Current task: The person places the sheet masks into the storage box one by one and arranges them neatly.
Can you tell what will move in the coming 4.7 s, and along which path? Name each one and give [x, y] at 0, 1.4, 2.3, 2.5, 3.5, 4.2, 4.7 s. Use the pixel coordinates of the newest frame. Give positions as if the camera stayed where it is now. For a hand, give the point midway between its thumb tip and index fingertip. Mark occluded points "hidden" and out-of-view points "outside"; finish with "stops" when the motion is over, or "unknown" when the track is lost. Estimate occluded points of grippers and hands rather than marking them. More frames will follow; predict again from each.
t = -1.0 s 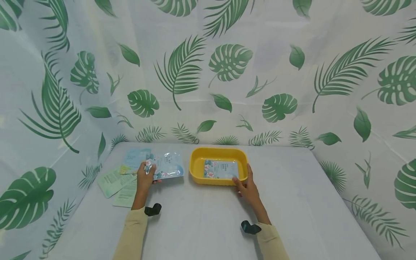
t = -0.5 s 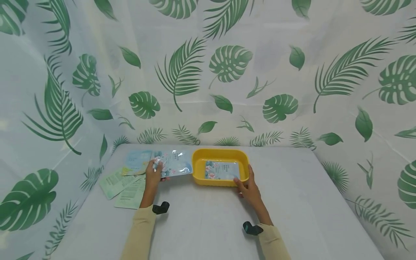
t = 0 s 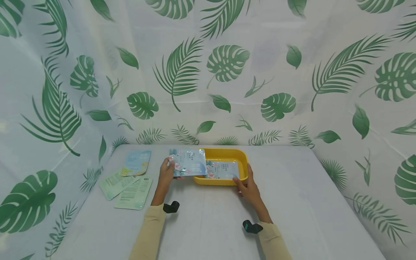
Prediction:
blue floral sheet mask packet: [188, 162] [211, 167] [215, 169] [216, 169] stops
left hand: [182, 158] [200, 163] [203, 171] [205, 173] [206, 175] [209, 172] [209, 172]

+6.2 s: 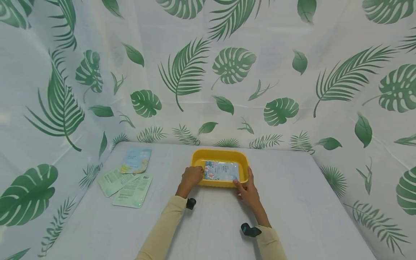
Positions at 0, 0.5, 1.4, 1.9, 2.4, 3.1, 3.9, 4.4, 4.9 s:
pale green sheet mask packet: [133, 191] [133, 191] [133, 191] [133, 191] [135, 191] [135, 191] [144, 190] [151, 190] [154, 195]
left hand: [209, 173] [210, 170] [202, 170] [158, 175] [142, 183] [137, 183] [147, 187] [152, 181] [151, 183]

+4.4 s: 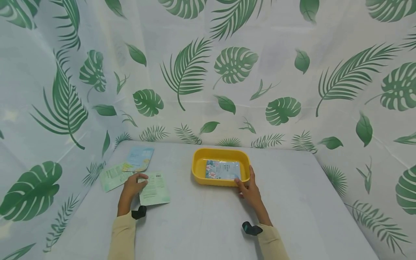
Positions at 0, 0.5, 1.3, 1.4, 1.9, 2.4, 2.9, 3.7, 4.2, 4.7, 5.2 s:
pale green sheet mask packet: [153, 188] [156, 193] [164, 201] [164, 199] [163, 182] [166, 172] [178, 163] [203, 164] [209, 165] [213, 167] [218, 169]
left hand: [154, 179] [153, 181] [163, 186] [163, 185] [159, 176] [160, 169] [172, 161] [200, 156] [206, 157] [208, 159] [211, 164]

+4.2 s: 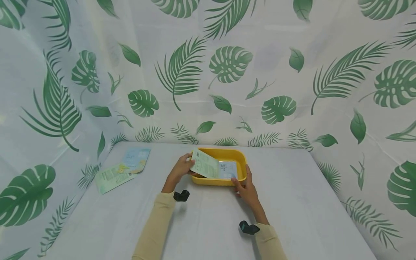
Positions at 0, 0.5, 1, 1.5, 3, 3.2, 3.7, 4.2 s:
pale green sheet mask packet: [205, 165] [210, 167] [214, 168] [217, 170] stops
left hand: [202, 157] [205, 159] [207, 164] [208, 168] stops

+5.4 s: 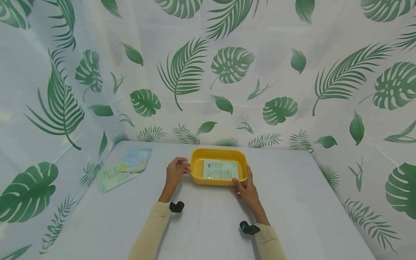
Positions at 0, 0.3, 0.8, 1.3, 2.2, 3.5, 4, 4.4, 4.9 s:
blue and yellow sheet mask packet: [136, 160] [136, 160] [136, 160] [136, 160] [137, 161] [147, 159] [153, 156] [161, 155] [176, 157]
left hand: [195, 160] [166, 165] [150, 168] [149, 170] [151, 168] [147, 173] [149, 163] [158, 160] [171, 159]

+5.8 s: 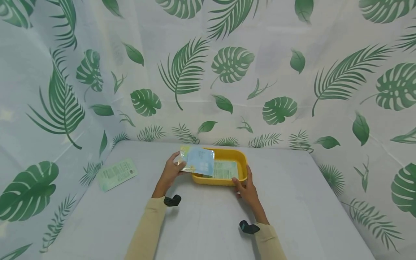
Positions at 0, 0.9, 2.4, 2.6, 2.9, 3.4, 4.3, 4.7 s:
blue and yellow sheet mask packet: [196, 160] [209, 164] [216, 168] [218, 169] stops
left hand: [191, 156] [205, 157] [208, 169] [208, 170] [208, 170] [209, 170] stops

